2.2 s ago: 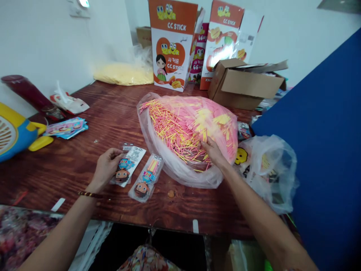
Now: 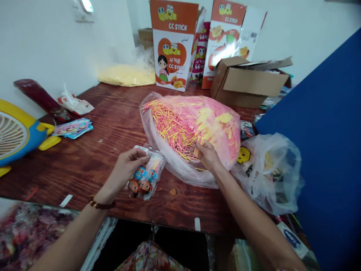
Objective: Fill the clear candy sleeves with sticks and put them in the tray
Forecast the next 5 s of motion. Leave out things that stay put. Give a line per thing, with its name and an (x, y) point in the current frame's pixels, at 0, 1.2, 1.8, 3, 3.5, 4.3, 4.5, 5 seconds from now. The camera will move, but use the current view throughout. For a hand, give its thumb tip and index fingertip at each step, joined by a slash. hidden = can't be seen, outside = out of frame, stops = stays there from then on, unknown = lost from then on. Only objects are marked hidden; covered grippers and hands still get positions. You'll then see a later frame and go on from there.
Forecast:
clear cartoon candy sleeve: (138, 173) (162, 176) (163, 176) (148, 177) stops
clear cartoon candy sleeve: hidden (127, 164) (127, 164) (127, 164) (135, 159) (132, 163) stops
bunch of pink and yellow sticks: (199, 147) (183, 151) (169, 164) (153, 169) stops
left hand: (151, 157)/(146, 159) (165, 171)/(164, 179) (167, 167)/(169, 167) (149, 164)/(151, 164) (136, 158)/(136, 155) (135, 156)/(129, 153) (134, 156)/(130, 152) unknown
right hand: (195, 143)/(194, 142) (183, 146)/(182, 144) (170, 162)/(165, 147) (166, 159)/(166, 162) (210, 149)/(209, 149) (210, 148)/(208, 150) (207, 146)/(207, 149) (198, 140)/(199, 141)

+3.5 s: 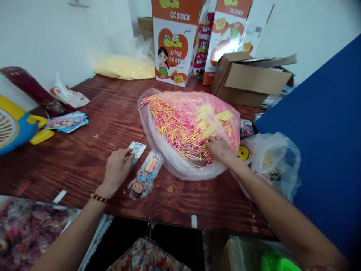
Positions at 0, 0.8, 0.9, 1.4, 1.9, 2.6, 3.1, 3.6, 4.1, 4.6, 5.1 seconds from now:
clear cartoon candy sleeve: (131, 156) (128, 159) (128, 160) (127, 160) (125, 159) (121, 157) (143, 176) (141, 178) (139, 181) (138, 185) (141, 186)
bunch of pink and yellow sticks: hidden hidden hidden hidden (196, 145) (200, 142) (187, 150) (186, 157) (184, 161) stops
left hand: (133, 155)/(133, 151) (131, 153)/(125, 150) (130, 152)/(127, 149) unknown
right hand: (209, 147)/(207, 147) (209, 146)/(206, 147) (206, 144)/(205, 147) (197, 137)/(198, 139) (191, 147)/(191, 146) (196, 143)/(196, 143) (183, 153)/(180, 154) (181, 160)/(176, 160) (180, 164)/(174, 164) (179, 166)/(173, 166) (179, 166)/(173, 167)

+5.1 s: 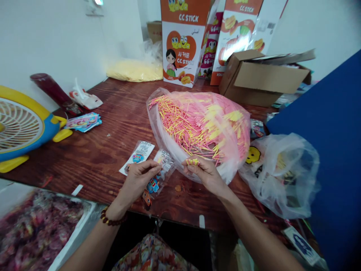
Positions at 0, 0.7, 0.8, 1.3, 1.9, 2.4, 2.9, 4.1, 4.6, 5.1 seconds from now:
clear cartoon candy sleeve: (155, 181) (160, 187) (160, 187) (166, 179) (167, 167) (164, 166) (162, 184) (153, 174) stops
bunch of pink and yellow sticks: (192, 162) (190, 146) (186, 149) (175, 158) (170, 163) (167, 160) (164, 173) (159, 163) stops
left hand: (161, 168)/(161, 173) (168, 171)/(168, 177) (167, 170)/(168, 175) (169, 165)/(170, 166) (164, 160)/(168, 160) (162, 157)/(165, 157) (164, 180)/(163, 179) (141, 153)/(135, 148) (140, 153)/(135, 148) (138, 151)/(136, 148)
right hand: (188, 165)/(182, 166) (189, 143)/(186, 142) (182, 146)/(179, 145) (176, 153)/(176, 135) (180, 159)/(181, 162) (177, 152)/(179, 154) (171, 165)/(174, 168) (205, 145)/(209, 141) (203, 144)/(200, 140) (203, 139)/(199, 139)

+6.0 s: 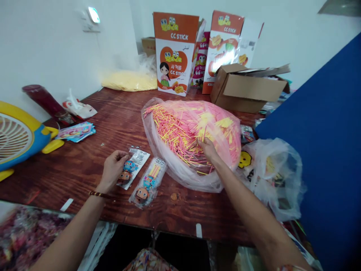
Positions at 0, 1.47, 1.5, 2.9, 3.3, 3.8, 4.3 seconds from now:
clear cartoon candy sleeve: (129, 166) (125, 170) (125, 170) (123, 171) (123, 171) (147, 188) (150, 192)
bunch of pink and yellow sticks: hidden hidden hidden hidden (203, 152) (170, 161) (166, 165)
left hand: (128, 156)/(127, 156) (130, 157)/(129, 159) (130, 157)/(129, 159) (130, 158)/(124, 160) (130, 158)/(125, 160) (160, 173)/(156, 177) (159, 178)/(156, 181)
right hand: (198, 139)/(198, 143) (203, 148)/(203, 149) (204, 148)/(204, 149) (193, 157)/(197, 159) (196, 154)/(196, 154) (165, 166)/(169, 170) (165, 169)/(168, 175)

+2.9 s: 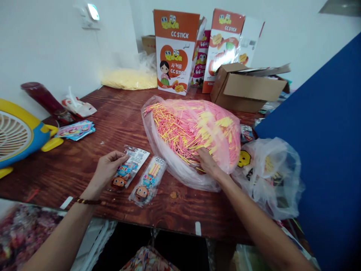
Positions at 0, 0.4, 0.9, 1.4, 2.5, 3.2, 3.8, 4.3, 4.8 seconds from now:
clear cartoon candy sleeve: (124, 169) (123, 169) (148, 186) (151, 189) (159, 177) (162, 171) (150, 182) stops
bunch of pink and yellow sticks: hidden (203, 151) (169, 159) (166, 164) (171, 161) (164, 167) (153, 172) stops
left hand: (130, 157)/(125, 158) (130, 156)/(125, 158) (160, 171)/(156, 175) (160, 176)/(156, 179) (160, 173)/(163, 174) (156, 168)/(159, 167) (146, 172)/(146, 164) (146, 174)/(144, 164) (132, 164)/(132, 158)
right hand: (193, 155)/(197, 158) (196, 153)/(196, 153) (165, 164)/(169, 168) (165, 168)/(168, 173) (165, 160)/(161, 160) (170, 168)/(170, 171) (159, 168)/(159, 172) (204, 147)/(199, 145) (201, 145)/(197, 146)

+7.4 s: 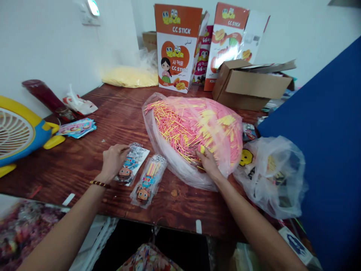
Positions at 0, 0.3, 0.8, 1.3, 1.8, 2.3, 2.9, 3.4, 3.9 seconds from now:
clear cartoon candy sleeve: (129, 163) (128, 159) (155, 186) (127, 169) (132, 179) (139, 189) (150, 189) (152, 184) (154, 173)
bunch of pink and yellow sticks: (202, 150) (204, 144) (173, 159) (173, 157) (160, 151) (158, 155) (172, 150) (166, 160) (162, 164)
left hand: (129, 150)/(130, 150) (134, 146)/(129, 145) (164, 168)/(161, 174) (128, 154)/(130, 151) (144, 163)/(141, 167) (154, 170)/(150, 177) (161, 170)/(158, 178) (162, 167)/(161, 171) (158, 160)/(160, 164)
right hand: (195, 152)/(196, 153) (198, 147)/(198, 147) (170, 162)/(173, 168) (170, 161)/(172, 166) (154, 155)/(155, 159) (156, 158)/(162, 164) (169, 143)/(165, 144) (161, 157)/(156, 152) (168, 159)/(164, 151)

